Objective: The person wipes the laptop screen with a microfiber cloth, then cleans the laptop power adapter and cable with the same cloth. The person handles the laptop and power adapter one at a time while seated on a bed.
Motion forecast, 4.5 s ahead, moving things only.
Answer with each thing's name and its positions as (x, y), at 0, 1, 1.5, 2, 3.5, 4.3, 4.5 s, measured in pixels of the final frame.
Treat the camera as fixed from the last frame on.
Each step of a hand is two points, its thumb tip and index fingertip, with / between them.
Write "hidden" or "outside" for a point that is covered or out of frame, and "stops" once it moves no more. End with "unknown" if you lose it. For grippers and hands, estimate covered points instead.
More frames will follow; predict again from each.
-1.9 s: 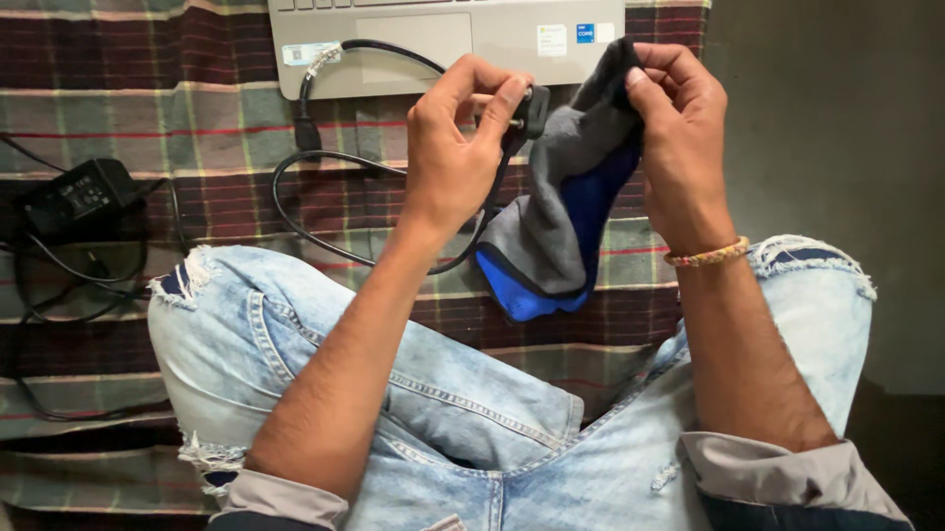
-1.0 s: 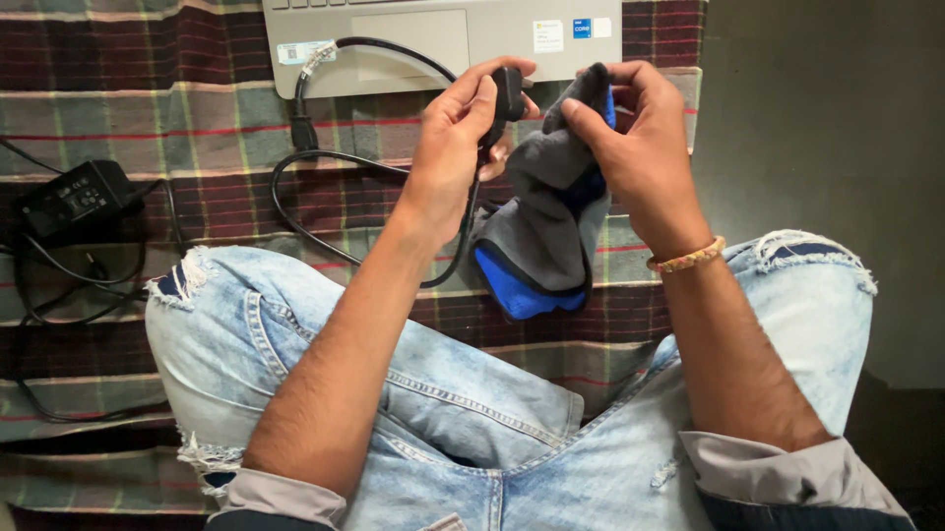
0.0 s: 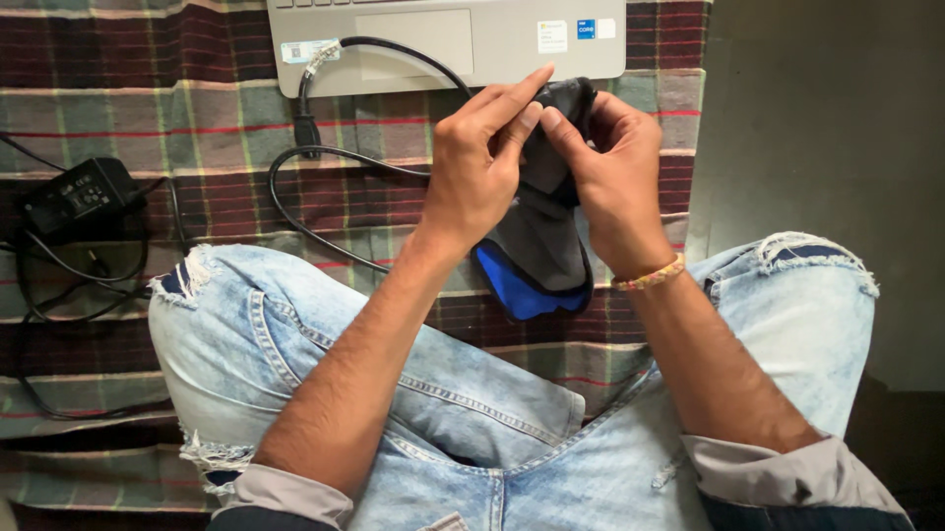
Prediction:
black power cord with plug: (532, 109) (537, 106) (543, 111) (491, 97) (479, 98) (530, 101) (538, 107)
left hand: (537, 109)/(550, 63) (532, 109)/(544, 73) (531, 111)/(544, 83) (470, 62)/(519, 68) (464, 63)/(508, 63) (526, 99)/(522, 78) (528, 105)/(525, 83)
right hand: (545, 116)/(548, 112) (538, 123)/(543, 117) (541, 136)/(552, 130) (547, 161)/(547, 153) (539, 140)/(536, 136) (531, 122)/(529, 116) (521, 132)/(526, 127)

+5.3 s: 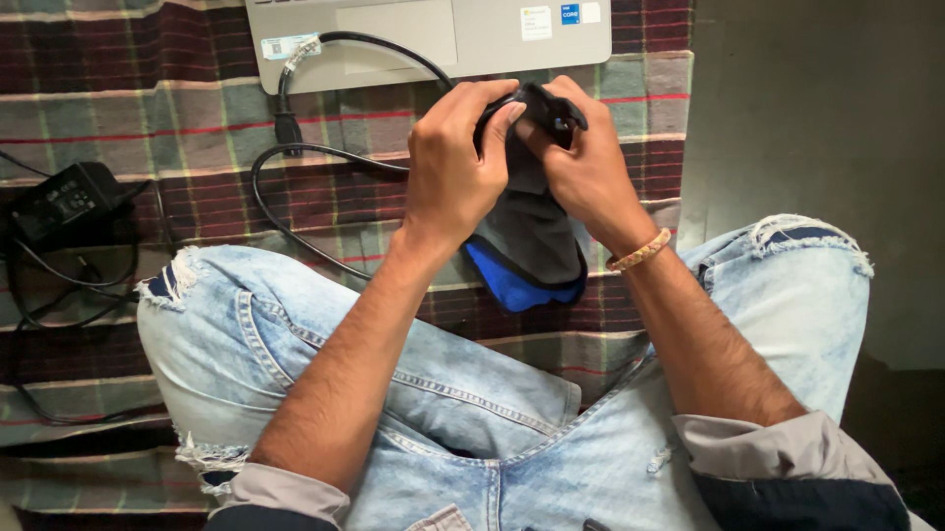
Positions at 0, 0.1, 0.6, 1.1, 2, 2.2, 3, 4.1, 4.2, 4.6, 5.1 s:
black power cord with plug: (520, 103) (521, 103) (457, 77) (460, 87) (521, 98) (512, 94) (459, 67) (442, 42) (461, 43) (516, 90) (492, 69)
grey and blue microfiber cloth: (530, 215) (530, 215) (529, 218) (533, 206) (531, 220) (509, 229) (524, 203) (525, 230) (532, 227) (531, 216) (523, 223)
left hand: (511, 103)/(510, 85) (512, 105)/(511, 88) (430, 41)/(482, 43) (441, 49)/(488, 54) (508, 118)/(510, 59) (485, 120)/(491, 57) (489, 82)/(477, 40) (443, 47)/(461, 44) (441, 48)/(463, 42) (527, 105)/(522, 81) (489, 70)/(496, 88)
right hand: (516, 129)/(525, 122) (518, 130)/(526, 123) (512, 188)/(507, 158) (532, 131)/(541, 139) (565, 103)/(554, 58) (530, 137)/(502, 74) (557, 88)/(522, 95) (493, 137)/(498, 172) (511, 129)/(503, 155) (537, 104)/(509, 126) (489, 144)/(487, 178)

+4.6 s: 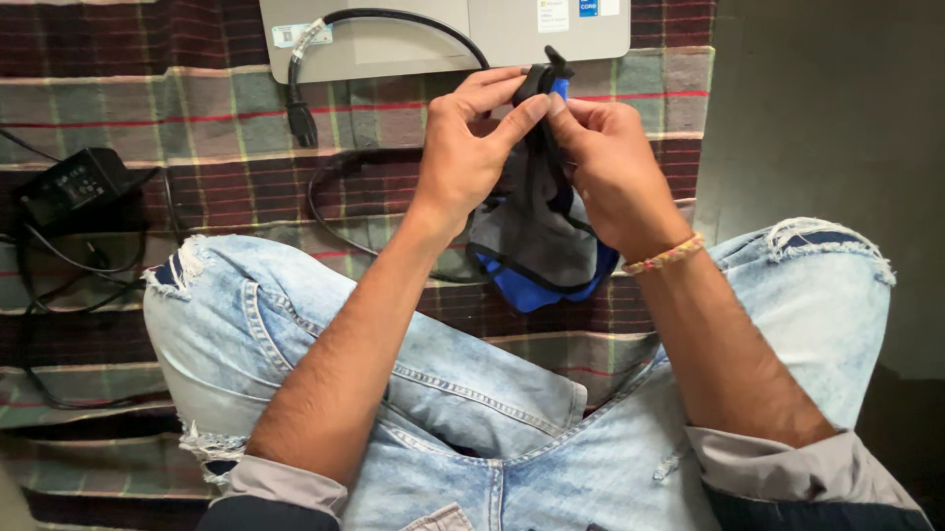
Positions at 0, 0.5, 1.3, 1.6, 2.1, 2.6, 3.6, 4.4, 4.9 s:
black power cord with plug: (532, 84) (508, 61) (499, 72) (475, 77) (470, 97) (489, 102) (514, 92) (492, 92) (503, 112)
grey and blue microfiber cloth: (543, 214) (535, 221) (557, 212) (510, 231) (527, 234) (515, 241) (544, 229) (577, 203) (539, 230)
left hand: (544, 99)/(538, 75) (506, 63)/(512, 81) (523, 75)/(515, 60) (506, 68)/(481, 84) (485, 62)/(467, 93) (514, 72)/(478, 108) (527, 94)/(524, 94) (473, 58)/(492, 112) (517, 76)/(497, 101)
right hand: (553, 99)/(524, 121) (503, 138)/(499, 174) (576, 67)/(589, 53) (505, 136)/(516, 112) (523, 136)/(522, 121) (504, 139)/(527, 132) (534, 116)/(539, 105) (569, 89)/(574, 97) (514, 144)/(533, 123)

